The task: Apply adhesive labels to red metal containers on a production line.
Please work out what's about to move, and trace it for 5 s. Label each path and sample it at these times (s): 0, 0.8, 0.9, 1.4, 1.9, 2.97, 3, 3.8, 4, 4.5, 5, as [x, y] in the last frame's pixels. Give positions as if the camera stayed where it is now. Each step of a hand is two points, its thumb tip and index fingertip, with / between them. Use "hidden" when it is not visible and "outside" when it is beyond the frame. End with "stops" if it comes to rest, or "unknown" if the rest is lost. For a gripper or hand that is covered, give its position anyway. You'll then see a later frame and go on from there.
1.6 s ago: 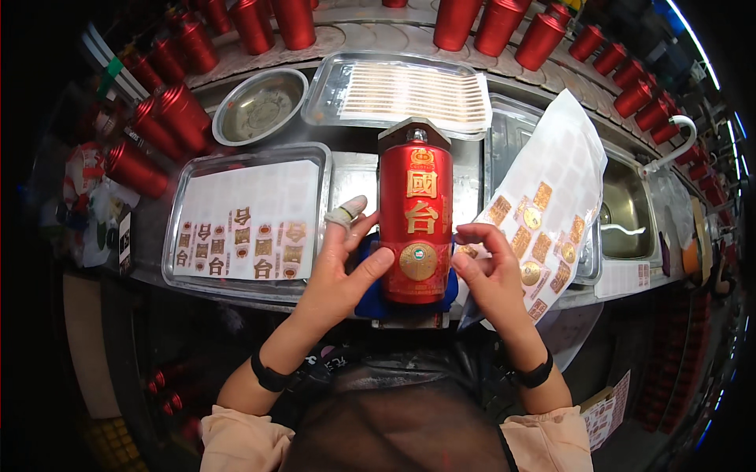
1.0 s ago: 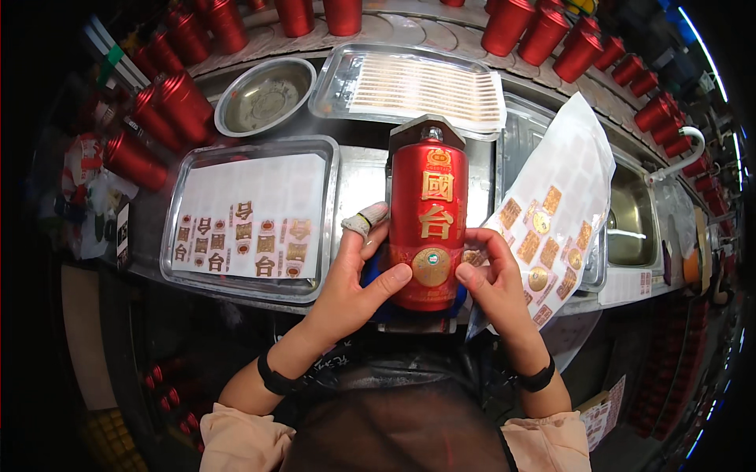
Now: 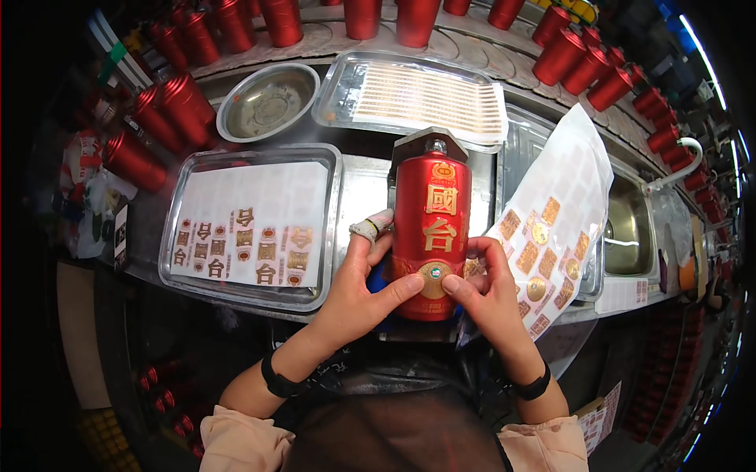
dark blue scraper card: [467, 332] [475, 330] [479, 328] [472, 332] [467, 329] [464, 356] [465, 356] [465, 354] [466, 355] [461, 351] [472, 349]
left hand: [420, 279]/[391, 215] [415, 274]/[390, 217] [412, 276]/[388, 218] [424, 281]/[392, 218] [420, 274]/[393, 218] [413, 299]/[386, 227] [412, 298]/[385, 226] [418, 292]/[391, 230] [416, 288]/[391, 229] [421, 280]/[390, 225] [411, 279]/[388, 224]
right hand: [446, 275]/[463, 247] [458, 269]/[464, 246] [465, 268]/[465, 246] [456, 279]/[463, 245] [453, 272]/[465, 242] [453, 300]/[466, 274] [453, 300]/[466, 273] [454, 299]/[469, 271] [452, 299]/[470, 271] [448, 290]/[468, 274] [459, 288]/[465, 272]

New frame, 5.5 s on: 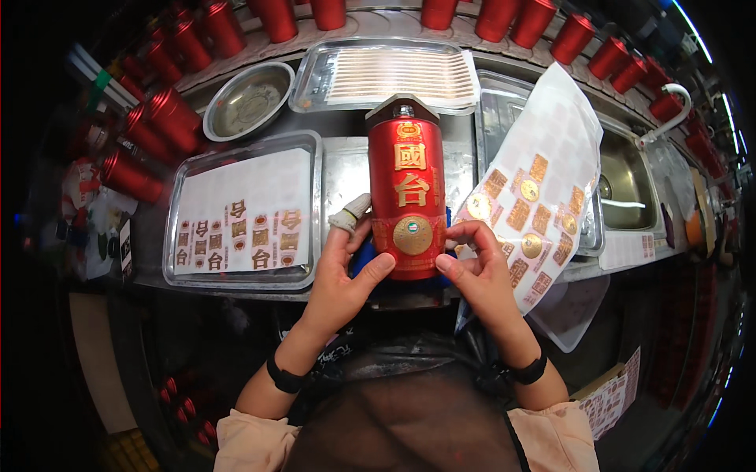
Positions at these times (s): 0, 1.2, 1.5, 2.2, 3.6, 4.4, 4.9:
dark blue scraper card: [464, 315] [497, 245] [438, 248] [467, 224] [477, 287] [447, 303] [455, 303]
left hand: [394, 257]/[365, 198] [404, 260]/[369, 200] [406, 264]/[367, 201] [408, 263]/[368, 202] [405, 297]/[410, 261] [381, 307]/[376, 272] [388, 308]/[381, 266]
right hand: [438, 258]/[449, 233] [507, 207]/[497, 207] [430, 250]/[432, 225] [454, 225]/[460, 205] [462, 292]/[471, 280] [435, 257]/[447, 257] [444, 252]/[450, 253]

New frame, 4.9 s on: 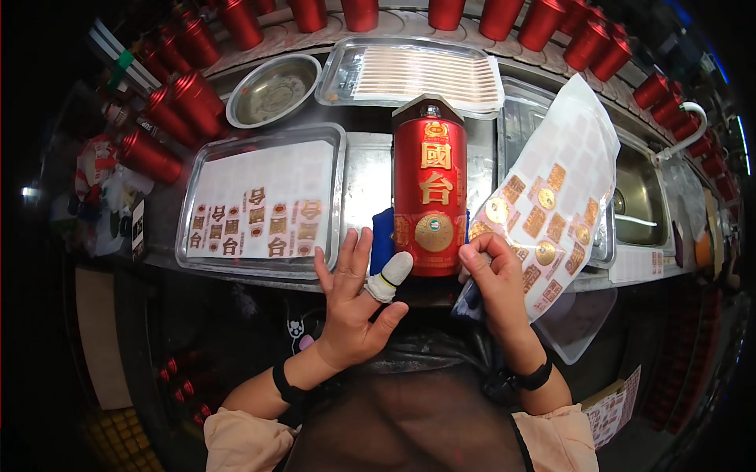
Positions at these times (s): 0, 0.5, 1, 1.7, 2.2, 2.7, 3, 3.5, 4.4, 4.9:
dark blue scraper card: [468, 303] [465, 304] [465, 305] [444, 251] [480, 324] [497, 323] [472, 292] [467, 291] stops
small white wiping cloth: hidden hidden hidden [475, 252] [467, 298] [484, 290] hidden hidden hidden hidden
left hand: [402, 304]/[398, 262] [420, 268]/[411, 222] [438, 274]/[439, 244] [410, 302]/[402, 256] [443, 271]/[395, 188] [438, 277]/[399, 190] [425, 229]/[386, 174] [423, 233]/[389, 178] [429, 240]/[389, 180] [425, 235]/[390, 181]
right hand: [461, 252]/[466, 254] [455, 255]/[466, 255] [456, 255]/[465, 256] [461, 279]/[449, 264] [474, 291]/[468, 240] [478, 286]/[472, 278] [467, 235]/[474, 226] [457, 234]/[474, 222] stops

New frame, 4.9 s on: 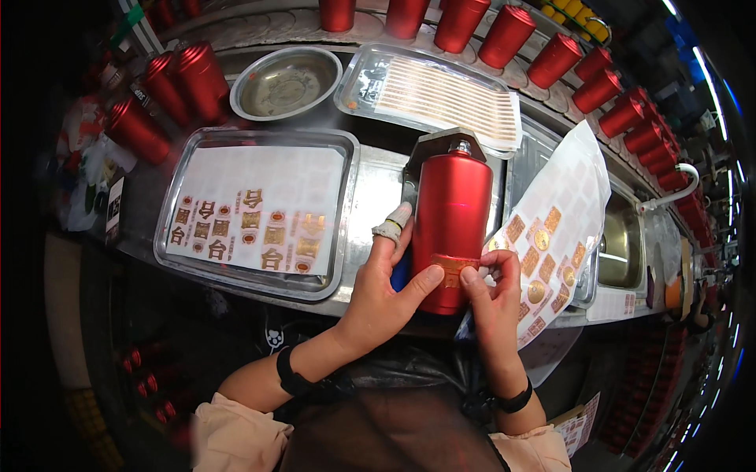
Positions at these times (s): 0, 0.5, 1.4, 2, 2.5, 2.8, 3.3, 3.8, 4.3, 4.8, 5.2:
right hand: [467, 271]/[486, 258] [468, 270]/[485, 259] [469, 264]/[483, 256] [480, 268]/[481, 258] [469, 282]/[479, 258] [463, 285]/[477, 260] [460, 289]/[477, 259] [457, 277]/[474, 261] [449, 275]/[474, 261] [465, 264]/[477, 258] [456, 261]/[476, 261]

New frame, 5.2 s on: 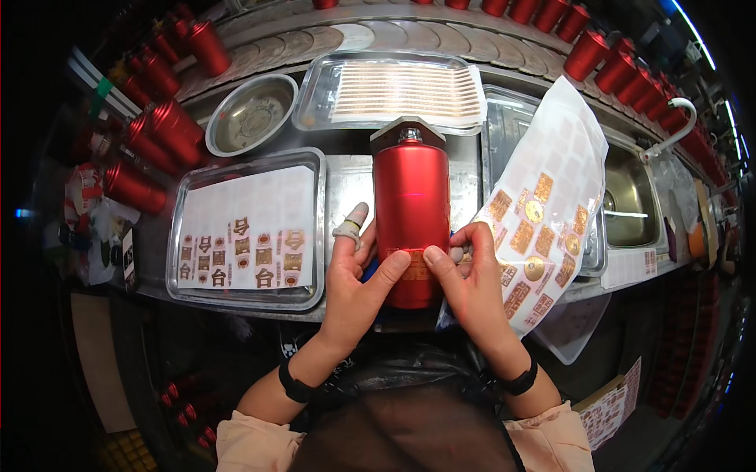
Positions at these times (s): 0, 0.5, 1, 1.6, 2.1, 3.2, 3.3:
dark blue scraper card: [445, 316] [444, 314] [446, 314] [452, 312] [454, 315] [462, 324] [462, 324]
left hand: [403, 252]/[367, 208] [409, 251]/[369, 206] [412, 249]/[370, 208] [393, 259]/[364, 207] [383, 249]/[364, 207] [408, 273]/[362, 207] [407, 272]/[362, 208]
right hand: [427, 252]/[455, 247] [432, 249]/[456, 243] [435, 245]/[457, 241] [443, 244]/[458, 239] [441, 247]/[459, 243] [441, 263]/[452, 244] [441, 265]/[451, 245]

